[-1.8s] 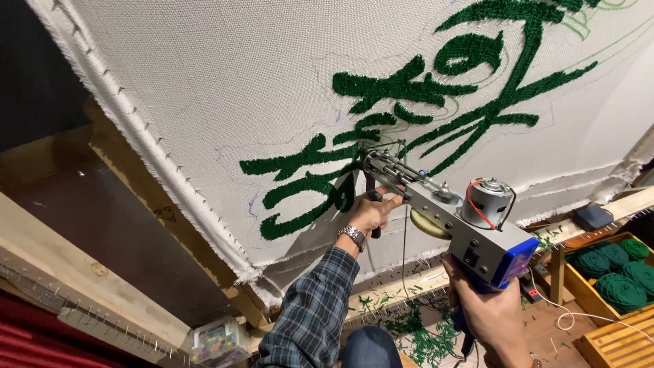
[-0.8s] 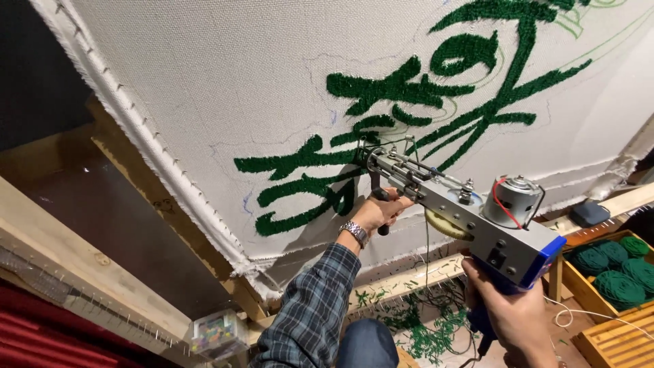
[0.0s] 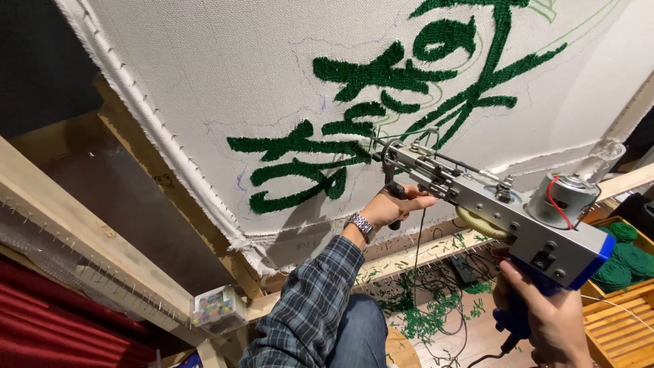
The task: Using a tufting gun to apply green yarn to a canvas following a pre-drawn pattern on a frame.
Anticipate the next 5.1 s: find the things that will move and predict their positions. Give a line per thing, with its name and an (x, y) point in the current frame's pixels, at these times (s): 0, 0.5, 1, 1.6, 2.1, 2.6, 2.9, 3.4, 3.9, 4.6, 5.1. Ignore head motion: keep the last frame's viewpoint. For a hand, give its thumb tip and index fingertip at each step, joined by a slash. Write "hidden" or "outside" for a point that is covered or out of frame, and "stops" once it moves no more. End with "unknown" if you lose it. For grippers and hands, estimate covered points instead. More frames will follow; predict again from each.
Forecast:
silver and blue tufting gun: (511, 220) (483, 220) (474, 213) (439, 213) (443, 207) (446, 196) (454, 198) (435, 209) (466, 209) (512, 225) (498, 232)
left hand: (434, 198)/(403, 201) (421, 214)/(414, 222) (418, 211)/(419, 210) (395, 200)/(387, 193) (401, 189)/(390, 193) (404, 179)/(394, 180) (408, 183)/(391, 183) (380, 179)/(391, 192) (411, 188)/(415, 186) (434, 207)/(434, 208) (403, 220)/(409, 208)
right hand: (502, 265)/(511, 275) (483, 265)/(490, 269) (471, 257)/(476, 259) (441, 269)/(459, 260) (433, 247)/(443, 244) (436, 234)/(441, 237) (446, 242)/(455, 239) (433, 255)/(440, 229) (458, 255)/(463, 249) (505, 271)/(512, 277) (494, 280)/(501, 286)

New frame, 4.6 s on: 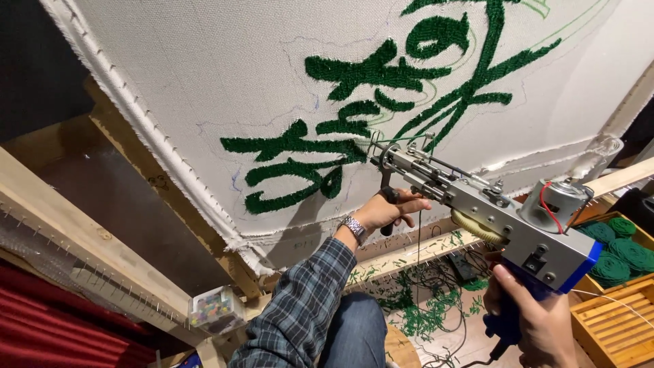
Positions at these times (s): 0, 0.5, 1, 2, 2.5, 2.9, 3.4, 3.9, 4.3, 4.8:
silver and blue tufting gun: (503, 222) (490, 229) (516, 235) (513, 238) (509, 238) (501, 234) (481, 232) (469, 221) (464, 217) (427, 211)
left hand: (426, 205)/(427, 206) (397, 219)/(403, 206) (346, 151)/(343, 148) (347, 150)/(346, 153) (355, 157)/(347, 155) (378, 187)/(376, 195) (417, 214)/(413, 222) (410, 211)/(409, 214) (410, 208)/(408, 211) (390, 199)/(384, 201)
right hand: (496, 268)/(503, 274) (486, 278)/(493, 283) (511, 281)/(517, 286) (509, 285)/(515, 284) (506, 286)/(512, 288) (499, 285)/(503, 286) (478, 282)/(484, 282) (468, 267)/(476, 266) (462, 261)/(469, 258) (425, 258)/(433, 237)

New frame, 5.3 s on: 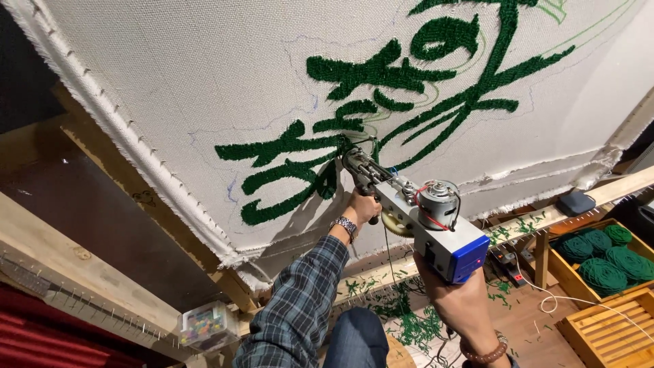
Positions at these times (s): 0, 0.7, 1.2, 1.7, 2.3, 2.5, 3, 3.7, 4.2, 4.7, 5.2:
silver and blue tufting gun: (419, 220) (437, 219) (472, 221) (495, 228) (482, 241) (480, 249) (518, 241) (488, 235) (456, 215) (448, 206) (483, 222)
left hand: (375, 191)/(377, 201) (382, 192)/(378, 189) (406, 206)/(408, 208) (418, 209)/(413, 215) (403, 216)/(396, 214) (404, 223)/(391, 225) (350, 159)/(352, 134) (346, 141)/(341, 119) (347, 157)/(341, 115) (345, 158)/(342, 116) (345, 166)/(338, 136)
right hand: (418, 270)/(426, 245) (437, 273)/(455, 253) (471, 272)/(478, 264) (487, 275)/(497, 286) (479, 291)/(481, 286) (474, 297)/(478, 287) (503, 284)/(514, 287) (474, 285)/(490, 275) (454, 268)/(466, 252) (447, 257)/(456, 244) (473, 271)/(484, 268)

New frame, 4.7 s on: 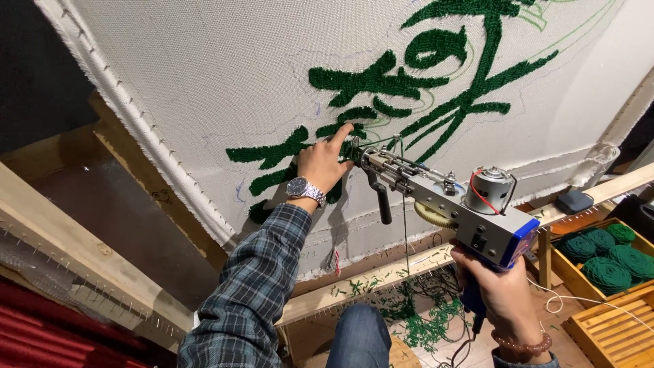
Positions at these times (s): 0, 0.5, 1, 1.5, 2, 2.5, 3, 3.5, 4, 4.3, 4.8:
silver and blue tufting gun: (456, 210) (490, 223) (496, 229) (489, 222) (484, 217) (454, 206) (431, 206) (437, 202) (468, 208) (502, 220) (488, 222)
left hand: (353, 165)/(349, 124) (353, 173)/(346, 144) (420, 220)/(412, 205) (421, 214)/(419, 213) (419, 214)/(416, 209) (410, 198)/(405, 196) (390, 194)/(385, 197) (395, 190)/(391, 186) (416, 200)/(414, 198) (432, 213)/(431, 219) (426, 220)/(429, 216)
right hand: (456, 259)/(465, 247) (483, 272)/(494, 269) (489, 280)/(502, 278) (481, 272)/(500, 266) (476, 267)/(487, 266) (454, 256)/(458, 251) (427, 253)/(437, 254) (430, 246)/(434, 248) (463, 260)/(469, 254) (496, 273)/(498, 274) (486, 277)/(494, 280)

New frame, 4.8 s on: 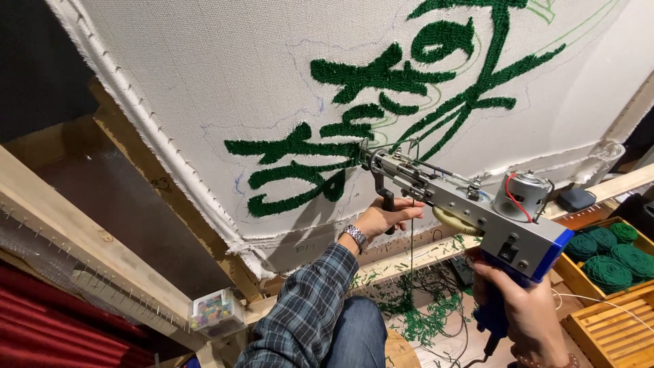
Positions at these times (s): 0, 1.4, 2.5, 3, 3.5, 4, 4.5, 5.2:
silver and blue tufting gun: (480, 213) (437, 192) (508, 214) (499, 215) (483, 207) (455, 198) (420, 212) (433, 197)
left hand: (419, 211)/(424, 206) (397, 181)/(394, 181) (434, 211)/(431, 218) (430, 220)/(428, 225) (421, 216)/(424, 212) (408, 193)/(409, 194) (386, 191)/(382, 185) (391, 180)/(388, 181)
right hand: (475, 266)/(483, 269) (430, 235)/(433, 234) (500, 269)/(505, 270) (494, 273)/(502, 271) (479, 261)/(480, 256) (450, 247)/(453, 239) (420, 257)/(430, 234) (423, 236)/(426, 235)

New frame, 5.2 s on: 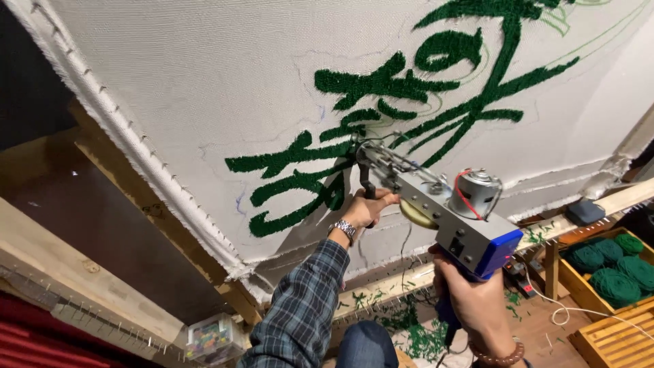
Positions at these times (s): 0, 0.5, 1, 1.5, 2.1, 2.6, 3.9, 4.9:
silver and blue tufting gun: (446, 215) (475, 222) (525, 243) (504, 240) (465, 222) (447, 211) (515, 246) (487, 228)
left hand: (399, 195)/(395, 194) (421, 212)/(411, 217) (446, 232)/(442, 236) (438, 232)/(441, 228) (417, 209)/(416, 210) (401, 198)/(399, 198) (444, 235)/(446, 234) (432, 223)/(432, 221)
right hand: (437, 259)/(439, 257) (472, 279)/(476, 273) (519, 304)/(527, 300) (507, 300)/(509, 302) (468, 277)/(473, 268) (443, 264)/(447, 265) (517, 311)/(521, 315) (491, 289)/(494, 281)

